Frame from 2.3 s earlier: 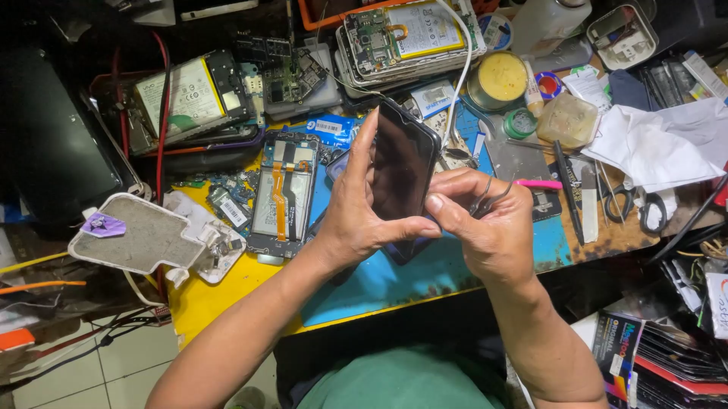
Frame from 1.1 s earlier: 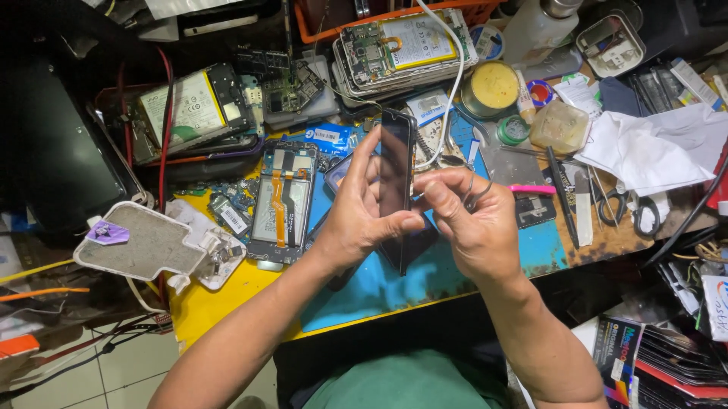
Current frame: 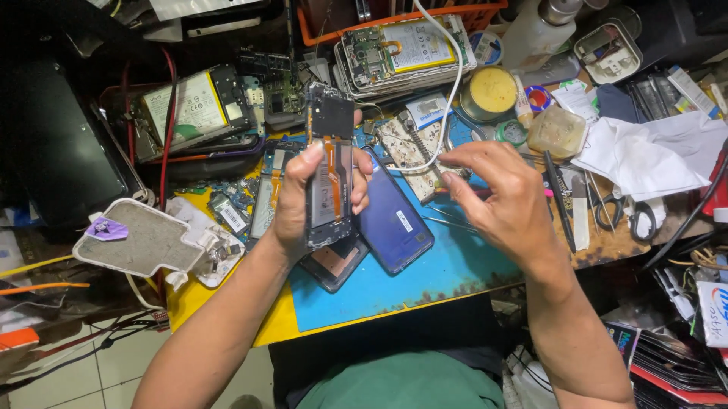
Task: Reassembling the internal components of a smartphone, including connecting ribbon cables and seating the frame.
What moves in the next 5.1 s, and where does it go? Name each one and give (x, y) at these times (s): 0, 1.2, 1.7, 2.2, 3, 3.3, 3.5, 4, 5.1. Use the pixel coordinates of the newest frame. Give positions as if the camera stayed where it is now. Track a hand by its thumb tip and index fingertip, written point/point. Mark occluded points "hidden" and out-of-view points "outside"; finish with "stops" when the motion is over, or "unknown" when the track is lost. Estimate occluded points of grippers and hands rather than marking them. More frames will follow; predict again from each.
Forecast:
opened smartphone with orange ribbon cable: (330, 167) (330, 184) (332, 186) (328, 186) (328, 185) (330, 190) (327, 187) (335, 197) (335, 200)
black plastic motherboard cover: (332, 114) (344, 134) (345, 137) (345, 137) (344, 138) (347, 142) (345, 141) (352, 151) (355, 152)
small precision screwdriver: hidden (442, 223) (438, 196) (419, 165) (414, 172) (417, 174) (427, 151) stops
blue phone back cover: (389, 216) (389, 216) (396, 189) stops
left hand: (313, 145)/(366, 143) (290, 146)/(375, 151) (293, 146)/(380, 161) (300, 145)/(375, 170) (304, 150)/(368, 163) (308, 166)/(365, 177) (305, 152)/(368, 160) (320, 180)/(369, 188) (328, 177)/(369, 178)
right hand: (444, 175)/(442, 163) (414, 222)/(429, 210) (424, 192)/(438, 200) (395, 168)/(392, 157) (393, 174)/(387, 173) (400, 166)/(391, 170) (410, 145)/(403, 141) (408, 148)/(400, 145) (405, 149)/(408, 148)

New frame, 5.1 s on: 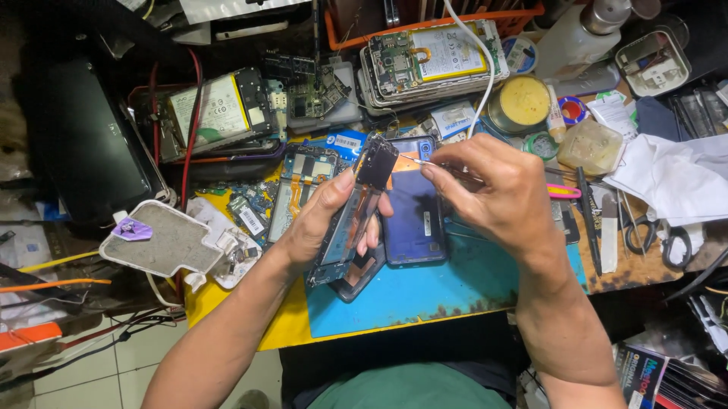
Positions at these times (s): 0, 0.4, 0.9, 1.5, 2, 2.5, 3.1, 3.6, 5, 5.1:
black plastic motherboard cover: (377, 162) (376, 164) (378, 167) (382, 169) (379, 165) (382, 172) (383, 172) (387, 173) (363, 148) (363, 148)
small precision screwdriver: (453, 169) (451, 172) (447, 177) (440, 175) (451, 174) (448, 179) (449, 177) (452, 173) (436, 188) (435, 189)
left hand: (348, 186)/(389, 189) (345, 186)/(389, 193) (348, 190)/(388, 189) (363, 190)/(392, 164) (350, 187)/(387, 187) (369, 193)/(395, 170) (359, 186)/(392, 166) (366, 192)/(393, 174) (327, 160)/(384, 174) (327, 164)/(381, 176)
right hand: (429, 163)/(432, 162) (421, 165)/(422, 163) (423, 166)/(423, 166) (411, 171)/(420, 162) (423, 164)/(422, 162) (425, 165)/(417, 165) (417, 173)/(424, 162) (423, 163)/(422, 157) (408, 185)/(408, 182) (408, 183)/(407, 182)

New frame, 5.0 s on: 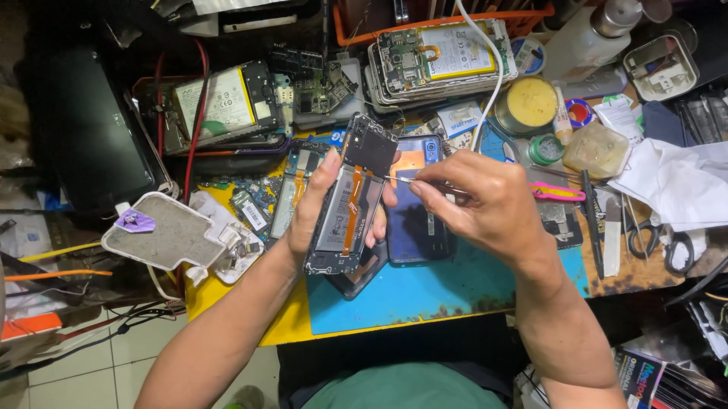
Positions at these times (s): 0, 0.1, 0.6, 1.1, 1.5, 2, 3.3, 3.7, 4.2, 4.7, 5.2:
opened smartphone with orange ribbon cable: (353, 195) (353, 196) (370, 212) (384, 184) (376, 190) (377, 188) (370, 182) (374, 187) (378, 193) stops
black plastic motherboard cover: (371, 145) (371, 146) (391, 158) (403, 133) (396, 143) (395, 140) (388, 136) (397, 141) (406, 150) stops
small precision screwdriver: (444, 187) (442, 188) (440, 190) (459, 172) (450, 171) (449, 177) (455, 176) (458, 179) (462, 182) (464, 180) (458, 178)
left hand: (334, 156)/(391, 172) (334, 160)/(387, 174) (373, 181)/(402, 163) (386, 143)/(419, 157) (371, 154)/(413, 164) (373, 154)/(409, 166) (360, 142)/(414, 153) (368, 146)/(424, 158) (379, 154)/(423, 169) (379, 152)/(421, 168) (375, 148)/(423, 161)
right hand: (415, 183)/(415, 181) (415, 182)/(414, 180) (422, 187)/(422, 178) (430, 177)/(447, 158) (436, 168)/(455, 181) (428, 176)/(443, 169) (436, 170)/(442, 168) (435, 172)/(445, 171) (438, 178)/(449, 175) (439, 177)/(451, 173) (431, 172)/(435, 171)

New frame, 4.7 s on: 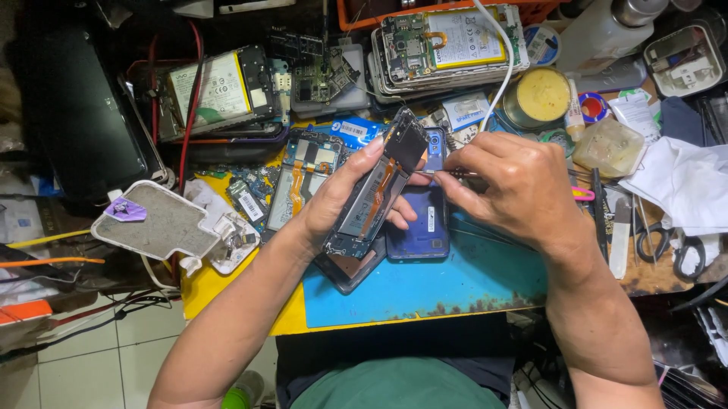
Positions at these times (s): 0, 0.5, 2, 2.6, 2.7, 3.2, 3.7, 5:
small precision screwdriver: (464, 175) (458, 172) (451, 172) (447, 172) (446, 172) (432, 167) (452, 173) (457, 178)
left hand: (377, 142)/(421, 160) (372, 139)/(424, 153) (387, 154)/(411, 153) (383, 146)/(414, 153) (385, 150)/(414, 154) (392, 154)/(411, 152) (390, 155)/(409, 151) (376, 140)/(421, 155)
right hand: (439, 171)/(451, 167) (430, 166)/(434, 164) (420, 176)/(441, 160) (424, 171)/(431, 163) (422, 172)/(433, 165) (433, 165)/(435, 168) (425, 176)/(438, 164) (441, 173)/(444, 171)

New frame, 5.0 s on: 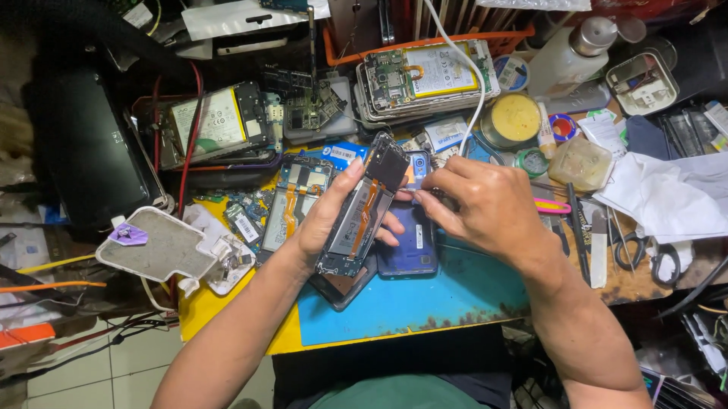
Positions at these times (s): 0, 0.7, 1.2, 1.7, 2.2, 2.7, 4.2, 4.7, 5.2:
left hand: (362, 163)/(406, 175) (367, 168)/(409, 183) (369, 175)/(393, 193) (369, 176)/(395, 205) (368, 177)/(396, 204) (383, 193)/(380, 170) (376, 175)/(384, 171) (376, 175)/(385, 169) (366, 169)/(385, 171)
right hand: (423, 192)/(427, 189) (410, 187)/(407, 183) (409, 190)/(406, 187) (411, 192)/(408, 188) (413, 192)/(409, 187) (414, 196)/(413, 194) (416, 187)/(410, 186) (406, 191)/(410, 179) (411, 185)/(413, 180)

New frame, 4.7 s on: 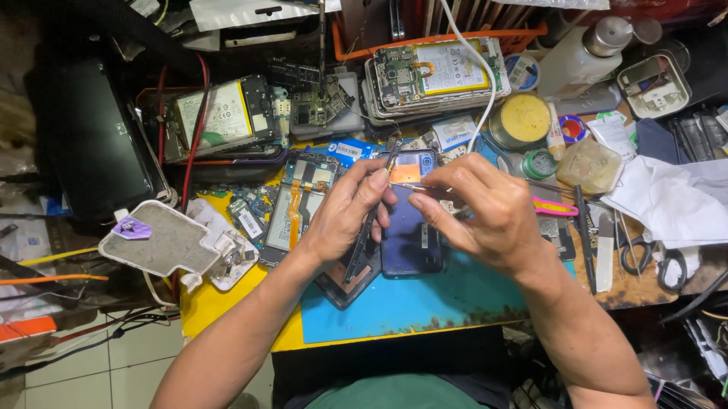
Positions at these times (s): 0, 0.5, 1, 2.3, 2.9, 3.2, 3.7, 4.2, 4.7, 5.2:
opened smartphone with orange ribbon cable: (371, 212) (369, 206) (370, 211) (373, 218) (365, 204) (372, 209) (369, 209) (370, 207) (364, 202) (357, 194)
black plastic motherboard cover: (392, 158) (388, 155) (402, 170) (401, 172) (379, 152) (382, 156) (384, 160) (389, 164) (391, 168) hidden
small precision screwdriver: (438, 191) (438, 189) (445, 200) (510, 246) hidden hidden hidden hidden hidden hidden
left hand: (385, 174)/(393, 167) (375, 168)/(393, 169) (381, 168)/(413, 185) (369, 166)/(420, 197) (354, 165)/(405, 169) (357, 179)/(404, 172) (360, 172)/(412, 167) (364, 170)/(407, 163) (352, 161)/(406, 162) (339, 158)/(383, 128)
right hand: (416, 191)/(421, 179) (421, 185)/(423, 180) (429, 196)/(434, 191) (487, 236)/(488, 227) (386, 175)/(387, 163) (392, 176)/(388, 167) (400, 178)/(395, 174) (402, 166)/(401, 159) (397, 173)/(395, 156) (420, 159)/(419, 160)

